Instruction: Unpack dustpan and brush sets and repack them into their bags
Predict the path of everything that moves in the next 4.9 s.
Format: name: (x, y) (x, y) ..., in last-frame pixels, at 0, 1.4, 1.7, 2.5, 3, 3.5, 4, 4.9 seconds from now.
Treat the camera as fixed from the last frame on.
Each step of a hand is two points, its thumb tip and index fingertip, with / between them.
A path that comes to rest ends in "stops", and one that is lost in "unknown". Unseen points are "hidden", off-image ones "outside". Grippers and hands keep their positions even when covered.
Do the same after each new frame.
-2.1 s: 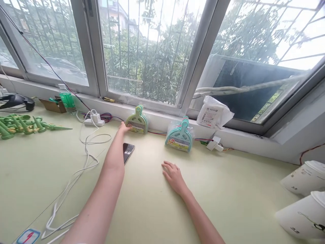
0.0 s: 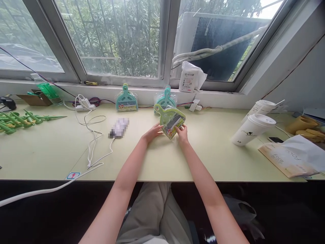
light green dustpan: (171, 120) (177, 124) (177, 124) (166, 127) (170, 125) (174, 127) (180, 133) (165, 132)
small green brush with grey bristles: (172, 121) (179, 124) (178, 125) (168, 129) (170, 129) (171, 132) (176, 133) (198, 137)
colourful paper label card: (176, 127) (183, 129) (182, 128) (212, 134) (215, 135) stops
clear plastic bag: (168, 120) (131, 105) (137, 117) (141, 118) stops
left hand: (163, 127)/(166, 122) (136, 121)/(129, 118) (152, 122)/(147, 114) (160, 123)/(160, 124) (163, 122)/(163, 120) (169, 125)/(170, 121) (170, 125)/(172, 122) (155, 125)/(154, 128)
right hand: (174, 125)/(180, 124) (182, 127)/(185, 126) (182, 127)/(185, 126) (212, 130)/(205, 127) (178, 124)/(176, 123) (176, 124)/(174, 124) (185, 122)/(181, 127) (193, 132)/(193, 132)

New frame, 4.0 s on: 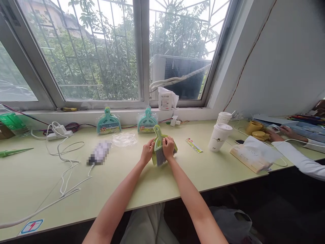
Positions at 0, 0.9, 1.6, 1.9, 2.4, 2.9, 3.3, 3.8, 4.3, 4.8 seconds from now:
light green dustpan: (164, 149) (151, 150) (163, 152) (163, 151) (162, 150) (158, 143) (149, 143) (147, 143) (149, 145) (149, 141)
small green brush with grey bristles: (160, 149) (181, 150) (165, 153) (164, 152) (163, 152) (160, 146) (150, 145) (149, 144) (151, 147) (150, 142)
colourful paper label card: (194, 146) (194, 146) (194, 146) (194, 146) (194, 146) (194, 146) (194, 146) (173, 143) (171, 144) (150, 143)
left hand: (153, 142)/(155, 139) (139, 144)/(139, 147) (156, 151)/(155, 155) (152, 150)/(153, 146) (150, 152)/(154, 154) (159, 145)/(157, 141) (145, 143)/(143, 141) (143, 142)/(142, 140) (146, 144)/(145, 142) (150, 145)/(146, 140)
right hand: (166, 138)/(164, 143) (176, 146)/(177, 146) (161, 147)/(162, 147) (159, 150)/(159, 148) (158, 150)/(158, 150) (162, 139)/(161, 138) (181, 142)/(183, 141) (169, 147)/(169, 144) (171, 143)/(173, 143) (149, 149)/(150, 142)

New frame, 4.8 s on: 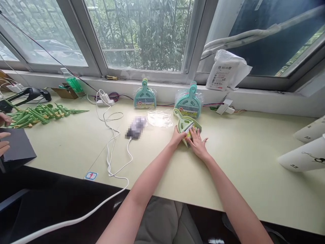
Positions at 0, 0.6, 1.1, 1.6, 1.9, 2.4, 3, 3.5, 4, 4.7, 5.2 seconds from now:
light green dustpan: (187, 127) (188, 123) (193, 122) (195, 123) (189, 127) (193, 126) (191, 127) (190, 127) (184, 130) (188, 125) (191, 124)
small green brush with grey bristles: (189, 128) (190, 124) (195, 123) (197, 124) (191, 128) (195, 126) (193, 128) (193, 127) (186, 130) (190, 126) (193, 125)
colourful paper label card: (192, 132) (190, 124) (195, 124) (197, 125) (192, 128) (194, 126) (192, 125) (194, 125) (192, 130) (196, 132) (199, 131)
clear plastic bag: (159, 119) (159, 119) (159, 119) (159, 119) (160, 116) (161, 118) (160, 119) (160, 117) (175, 115) (173, 112) (180, 114)
left hand: (189, 132)/(183, 125) (189, 130)/(183, 121) (188, 125)/(181, 118) (171, 125)/(173, 124) (166, 128)/(169, 125) (169, 127)/(171, 128) (167, 125)/(171, 121) (166, 124)/(170, 120) (172, 128)/(179, 123) (176, 124)/(170, 116) (184, 127)/(187, 126)
right hand: (186, 136)/(188, 128) (193, 128)/(195, 125) (198, 129)/(199, 127) (199, 129)/(200, 127) (195, 131)/(196, 128) (197, 130)/(199, 128) (195, 129)/(197, 127) (195, 129)/(197, 127) (191, 132)/(192, 129) (192, 131)/(193, 129) (194, 130)/(194, 128)

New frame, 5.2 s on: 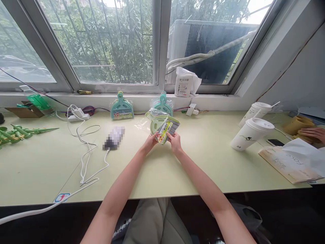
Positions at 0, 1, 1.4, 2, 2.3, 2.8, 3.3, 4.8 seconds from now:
clear plastic bag: (152, 121) (156, 120) (154, 120) (155, 119) (154, 119) (157, 116) (156, 120) (164, 122)
left hand: (158, 131)/(160, 130) (163, 132)/(163, 129) (160, 132)/(157, 129) (159, 130)/(159, 128) (140, 127)/(152, 123) (158, 129)/(164, 129) (156, 128)/(158, 126) (161, 131)/(159, 128)

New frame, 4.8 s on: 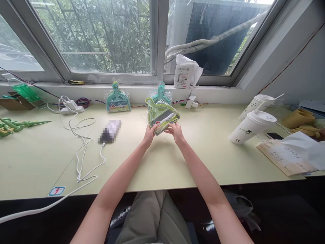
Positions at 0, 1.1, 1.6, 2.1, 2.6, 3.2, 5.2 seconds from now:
light green dustpan: (162, 116) hidden (151, 119) (152, 119) (151, 120) (156, 117) (154, 120)
small green brush with grey bristles: (164, 118) hidden (152, 120) (154, 121) (152, 121) (156, 119) (155, 122)
colourful paper label card: (166, 123) hidden (154, 124) (155, 124) (154, 125) (159, 125) (160, 125)
clear plastic bag: (161, 115) hidden (151, 119) (152, 120) (151, 120) (155, 118) (154, 121)
right hand: (168, 124)/(170, 122) (166, 131)/(159, 125) (165, 131)/(157, 128) (175, 126)/(172, 118) (168, 128)/(164, 127) unknown

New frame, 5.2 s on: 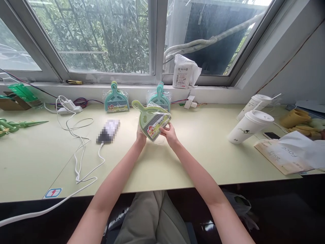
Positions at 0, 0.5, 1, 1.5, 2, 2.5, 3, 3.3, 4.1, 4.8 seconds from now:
light green dustpan: (153, 121) (157, 118) (158, 119) (159, 119) (153, 116) (155, 117) (157, 116) (156, 115) (158, 116) (159, 117)
small green brush with grey bristles: (154, 122) (158, 119) (159, 120) (160, 120) (154, 118) (156, 118) (158, 117) (157, 116) (159, 117) (160, 118)
clear plastic bag: (153, 121) (157, 119) (158, 120) (158, 120) (152, 117) (155, 118) (157, 116) (156, 115) (158, 117) (159, 117)
left hand: (141, 120)/(149, 120) (151, 123)/(149, 120) (158, 127)/(152, 119) (159, 129)/(154, 121) (150, 126)/(146, 119) (154, 127)/(148, 119) stops
right hand: (159, 127)/(163, 122) (165, 124)/(167, 120) (162, 127)/(170, 120) (164, 128)/(172, 122) (171, 125)/(171, 115) (165, 122)/(166, 125) (163, 125)/(167, 123) stops

